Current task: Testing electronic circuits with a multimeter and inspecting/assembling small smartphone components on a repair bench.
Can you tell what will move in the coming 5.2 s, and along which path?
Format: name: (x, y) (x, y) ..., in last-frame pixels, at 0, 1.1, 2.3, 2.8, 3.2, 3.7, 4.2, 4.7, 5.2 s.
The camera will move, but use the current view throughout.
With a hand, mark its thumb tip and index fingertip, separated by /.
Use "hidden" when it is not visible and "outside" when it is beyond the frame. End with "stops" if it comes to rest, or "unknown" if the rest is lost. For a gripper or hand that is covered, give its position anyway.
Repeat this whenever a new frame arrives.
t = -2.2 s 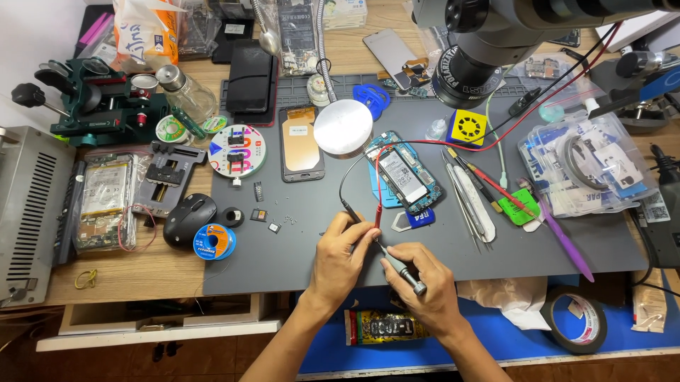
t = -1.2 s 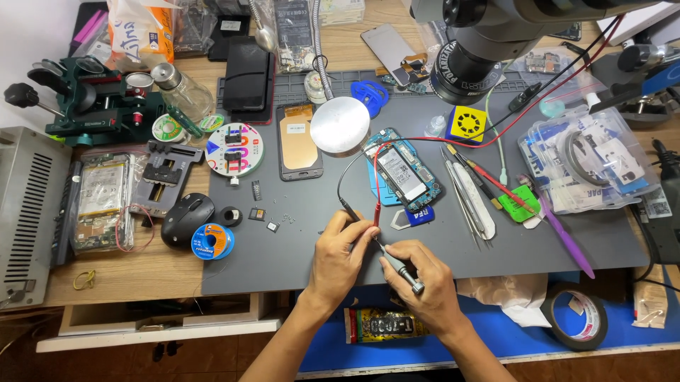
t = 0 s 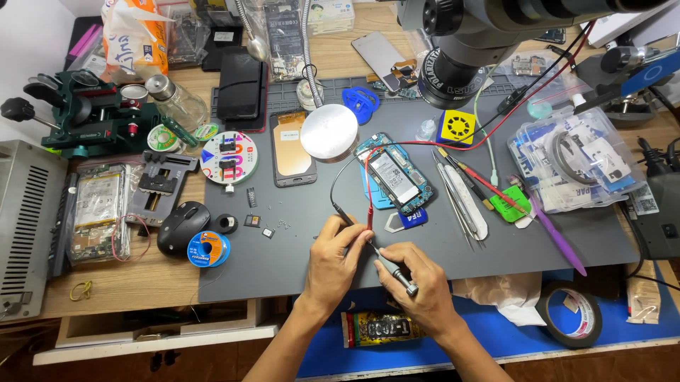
silver precision screwdriver: (396, 273) (509, 163) (476, 166) stops
red test probe: (370, 218) (369, 217) (455, 176) stops
black test probe: (342, 213) (342, 214) hidden hidden hidden hidden (445, 162) stops
tiny gold and black phone component: hidden (371, 239) (371, 253) (374, 244) (377, 237) (381, 227) (372, 228) stops
left hand: (367, 232)/(370, 230) (369, 232)/(371, 227) (364, 258)/(368, 246) (331, 236)/(328, 236) unknown
right hand: (379, 267)/(382, 255) (504, 167)/(503, 159) (532, 195)/(551, 174) outside (667, 227)/outside (666, 241)/outside (379, 239)/(378, 226) stops

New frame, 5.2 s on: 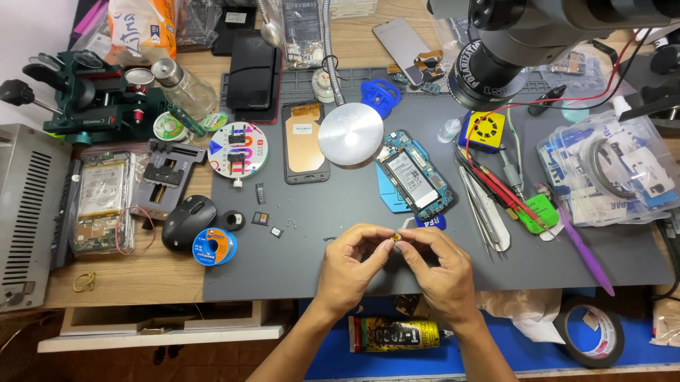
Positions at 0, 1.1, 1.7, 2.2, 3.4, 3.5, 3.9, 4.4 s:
tiny gold and black phone component: (396, 237) (395, 245) (396, 256) (399, 258) (401, 253) (387, 244) (372, 230) (376, 234)
metal tweezers: (480, 222) (480, 222) (480, 222) (480, 222) (480, 222) (480, 222) (470, 203) (493, 190)
left hand: (391, 244)/(394, 236) (389, 249)/(396, 244) (390, 260)/(395, 255) (396, 261)/(399, 258) (394, 258)/(401, 254) (382, 250)/(388, 246) (369, 237)/(372, 231) (372, 240)/(374, 235)
right hand: (401, 247)/(400, 235) (399, 250)/(397, 249) (400, 257)/(399, 266) (405, 260)/(408, 265) (418, 252)/(419, 250) (450, 230)/(449, 225) (473, 217)/(479, 220) (514, 214)/(512, 224)

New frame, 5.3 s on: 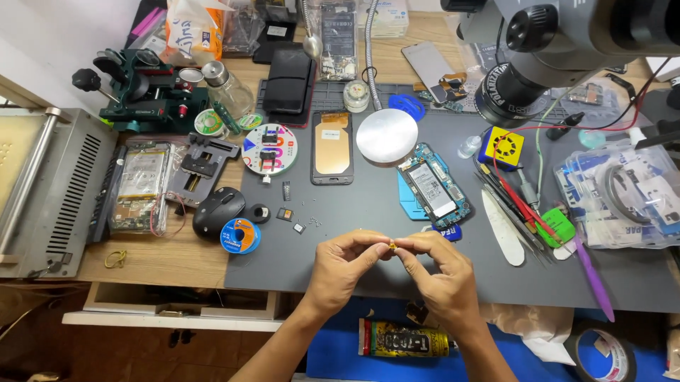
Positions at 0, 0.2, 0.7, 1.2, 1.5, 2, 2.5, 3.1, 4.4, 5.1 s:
left hand: (385, 248)/(391, 243) (380, 247)/(387, 241) (383, 247)/(387, 241) (383, 247)/(387, 241) (381, 247)/(383, 242) (380, 247)/(382, 248) (377, 256)/(375, 256) (379, 255)/(379, 258) (378, 257)/(375, 259) (310, 312)/(303, 298)
right hand: (398, 253)/(396, 245) (395, 251)/(392, 243) (395, 249)/(395, 240) (397, 249)/(396, 241) (397, 249)/(396, 242) (397, 250)/(396, 245) (392, 256)/(393, 258) (397, 251)/(393, 250) (392, 259)/(392, 260) (395, 256)/(393, 256)

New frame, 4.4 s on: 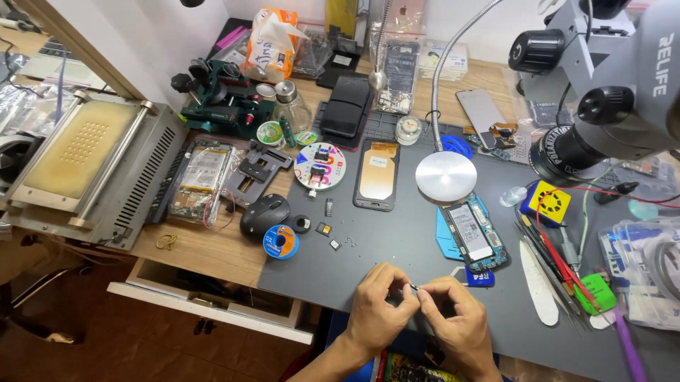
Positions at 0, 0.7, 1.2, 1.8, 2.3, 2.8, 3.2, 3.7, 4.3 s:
tiny gold and black phone component: (414, 288) (416, 286) (422, 283) (415, 283) (416, 275) (426, 275) (431, 275) stops
left hand: (408, 290)/(405, 292) (335, 332)/(329, 316) (347, 325)/(349, 301) (380, 268)/(380, 256) (380, 252)/(383, 249) (393, 257)/(388, 261) (409, 264)/(404, 264) (410, 263)/(403, 265) (348, 206)/(349, 212)
right hand: (421, 295)/(420, 296) (424, 293)/(421, 292) (428, 291)/(425, 288) (420, 292)/(420, 280) (424, 283)/(420, 274) (431, 285)/(428, 275) (436, 283)/(433, 275) stops

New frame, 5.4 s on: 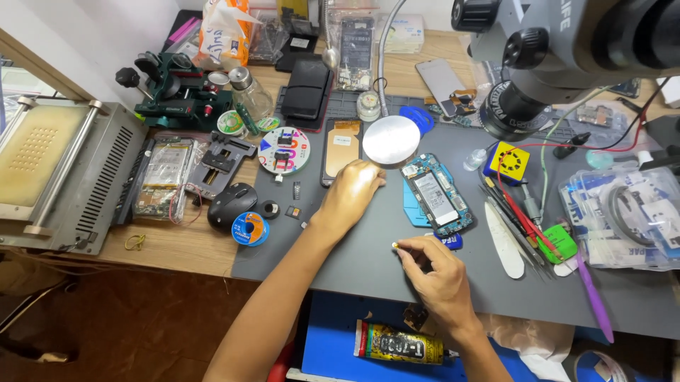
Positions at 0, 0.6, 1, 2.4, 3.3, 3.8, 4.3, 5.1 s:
opened blue smartphone with white battery: (436, 195) (436, 195) (436, 195) (436, 195) (436, 195) (435, 193) (433, 189) (420, 182)
left hand: (380, 181)/(377, 179) (371, 189)/(379, 181) (377, 224)/(381, 219) (385, 246)/(382, 244) (385, 246)/(386, 243) (384, 244)/(386, 241) (384, 246)/(383, 242) (359, 173)/(338, 153)
right hand: (400, 254)/(397, 247) (400, 252)/(397, 243) (393, 248)/(386, 239) (398, 252)/(395, 241) (399, 251)/(399, 242) (423, 221)/(458, 181) (423, 216)/(460, 181) (403, 203)/(442, 165)

